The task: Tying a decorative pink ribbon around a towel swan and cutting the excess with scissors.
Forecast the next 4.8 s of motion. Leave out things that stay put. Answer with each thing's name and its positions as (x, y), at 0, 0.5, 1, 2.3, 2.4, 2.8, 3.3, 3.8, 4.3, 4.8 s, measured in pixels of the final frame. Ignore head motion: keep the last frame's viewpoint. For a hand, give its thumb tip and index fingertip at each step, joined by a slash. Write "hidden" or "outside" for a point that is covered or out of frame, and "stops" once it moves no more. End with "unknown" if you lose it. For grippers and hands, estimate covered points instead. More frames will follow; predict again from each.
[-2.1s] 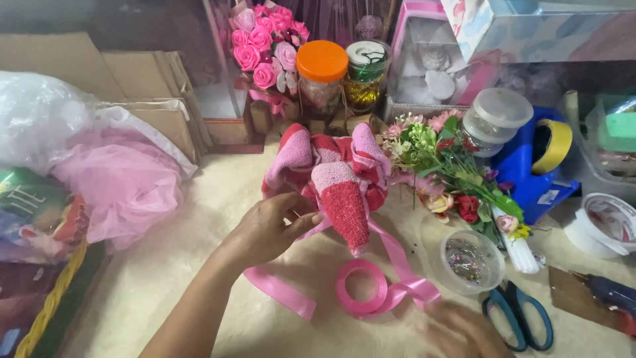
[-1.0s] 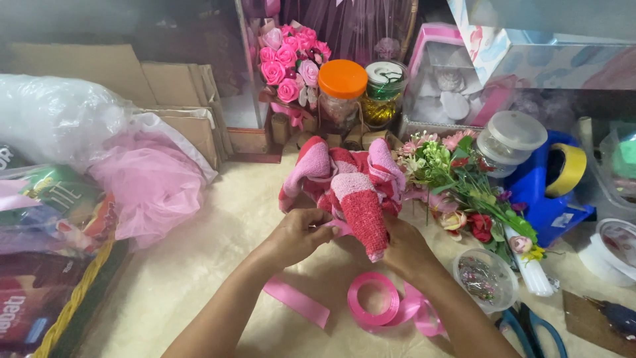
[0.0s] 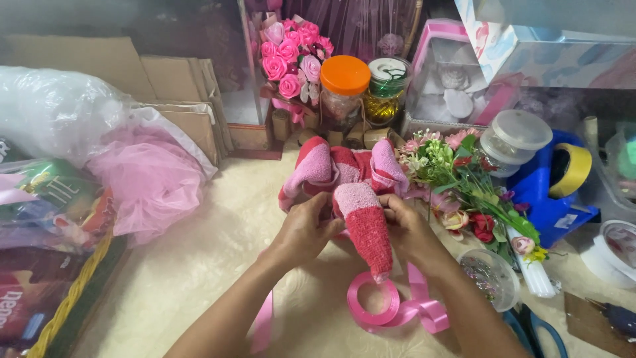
pink satin ribbon: (344, 234) (346, 235) (348, 230) (324, 227) (323, 231) (337, 238) (337, 236) (335, 230) (334, 232) (346, 248)
left hand: (342, 225)/(335, 211) (345, 226)/(329, 219) (342, 233)/(329, 225) (301, 253)/(310, 246) (301, 277)/(311, 265) (339, 235)/(340, 238) (333, 224)/(331, 230) (332, 207)/(331, 212) (335, 205)/(333, 204) (342, 227)/(332, 238)
right hand: (368, 229)/(365, 202) (364, 238)/(371, 203) (374, 244)/(382, 211) (387, 247)/(395, 247) (385, 249)/(392, 246) (381, 239)/(382, 233) (394, 218)/(387, 214) (403, 212)/(401, 208) (426, 218)/(430, 225) (397, 251)/(400, 249)

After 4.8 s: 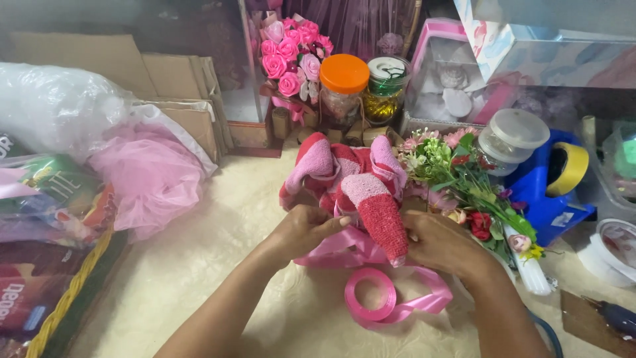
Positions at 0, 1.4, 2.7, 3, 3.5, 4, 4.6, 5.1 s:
pink satin ribbon: (346, 244) (329, 213) (333, 233) (339, 238) (346, 253) (354, 258) (349, 256) (354, 251)
left hand: (342, 223)/(332, 235) (295, 200)/(276, 214) (329, 206)/(328, 212) (326, 198)/(321, 190) (331, 203)/(336, 176) (346, 256)/(334, 252) (350, 236)/(337, 243) (365, 255)/(361, 236)
right hand: (396, 247)/(399, 245) (442, 233)/(443, 243) (382, 215)/(375, 218) (378, 227)/(375, 238) (371, 237)/(365, 236) (374, 253)/(369, 247) (369, 259)/(375, 266) (369, 258)/(395, 270)

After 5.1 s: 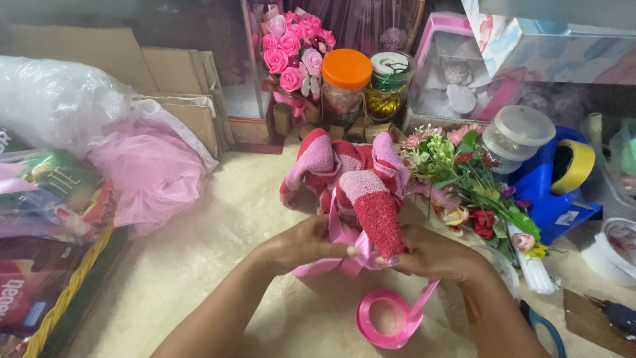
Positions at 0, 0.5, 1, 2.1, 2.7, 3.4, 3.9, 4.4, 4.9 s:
pink satin ribbon: (356, 249) (336, 230) (326, 221) (331, 224) (331, 215) (365, 254) (340, 221) (337, 219) (344, 230)
left hand: (367, 253)/(363, 234) (315, 226)/(307, 239) (260, 240)/(271, 245) (335, 213)/(332, 217) (329, 225)/(328, 231) (370, 266)/(379, 264) (327, 204)/(328, 204) (327, 217)/(326, 218) (342, 213)/(338, 210)
right hand: (371, 256)/(397, 269) (430, 241)/(429, 253) (456, 234)/(457, 246) (386, 246)/(394, 245) (399, 245)/(399, 234) (366, 237)/(373, 223) (376, 233)/(373, 230) (373, 236)/(370, 231) (371, 221)/(376, 220)

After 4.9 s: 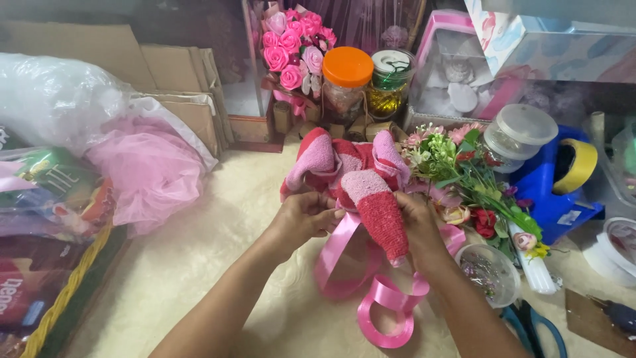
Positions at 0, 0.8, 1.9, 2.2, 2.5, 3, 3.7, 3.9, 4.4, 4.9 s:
pink satin ribbon: (344, 231) (332, 217) (338, 236) (338, 226) (337, 224) (349, 237) (343, 221) (343, 220) (350, 222) (338, 209)
left hand: (342, 213)/(337, 210) (329, 197)/(333, 187) (333, 231)/(335, 208) (324, 208)/(324, 193) (333, 194)/(323, 181) (343, 248)/(346, 230) (329, 213)/(325, 209) (330, 209)/(331, 203) (335, 207)/(347, 196) (313, 205)/(326, 190)
right hand: (371, 222)/(376, 220) (381, 218)/(374, 214) (382, 212)/(376, 212) (383, 210)/(382, 219) (395, 214)/(396, 220) (385, 213)/(374, 212) (382, 238)/(374, 239) (391, 243)/(380, 244) (383, 240)/(387, 197) (406, 238)/(387, 218)

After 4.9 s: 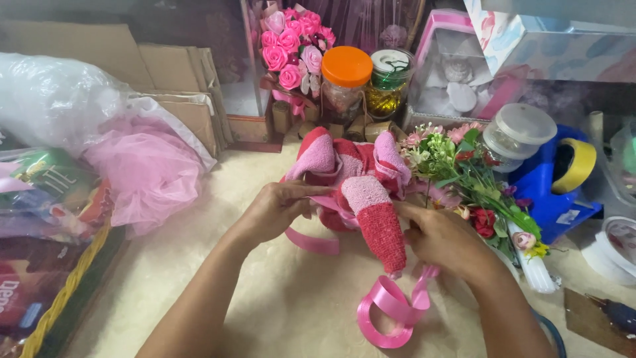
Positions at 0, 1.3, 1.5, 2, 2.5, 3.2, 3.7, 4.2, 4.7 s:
pink satin ribbon: (338, 209) (342, 218) (346, 224) (342, 232) (343, 225) (339, 222) (344, 236) (336, 234) (332, 231)
left hand: (313, 204)/(326, 190) (342, 225)/(336, 226) (342, 241)/(339, 233) (349, 221)/(339, 243) (347, 234)/(350, 235) (340, 231)/(340, 231) (355, 229)/(354, 231) (342, 229)/(347, 224) (339, 223)/(345, 216)
right hand: (405, 237)/(387, 217) (367, 247)/(369, 195) (371, 242)/(377, 192) (365, 260)/(377, 217) (373, 245)/(381, 241) (381, 243)/(381, 235) (379, 242)/(376, 238) (383, 242)/(379, 237) (383, 232)/(380, 233)

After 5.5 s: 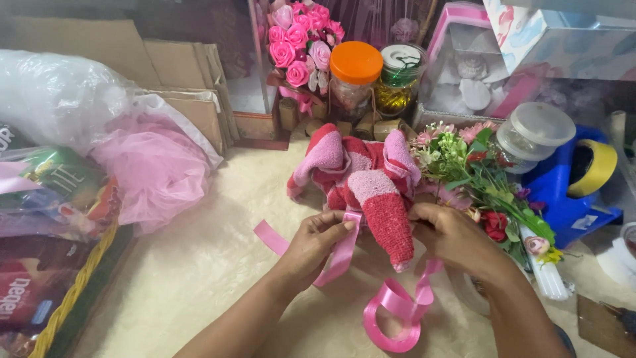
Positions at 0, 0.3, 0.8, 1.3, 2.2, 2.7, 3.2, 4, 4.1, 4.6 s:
pink satin ribbon: (349, 231) (350, 227) (354, 230) (354, 231) (362, 234) (365, 239) (363, 236) (366, 229) stops
left hand: (356, 225)/(360, 223) (355, 224)/(363, 220) (359, 228)/(366, 229) (357, 226)/(367, 229) (369, 229)/(369, 223) (378, 245)/(359, 230) (363, 247)/(354, 232) (359, 241)/(351, 239) (351, 239)/(355, 236) (359, 233)/(358, 228)
right hand: (414, 235)/(408, 235) (414, 227)/(408, 233) (415, 234)/(408, 231) (407, 237)/(395, 219) (373, 243)/(365, 236) (368, 238)/(362, 230) (369, 236)/(365, 227) (377, 240)/(368, 222) (377, 236)/(369, 218) (382, 234)/(386, 219)

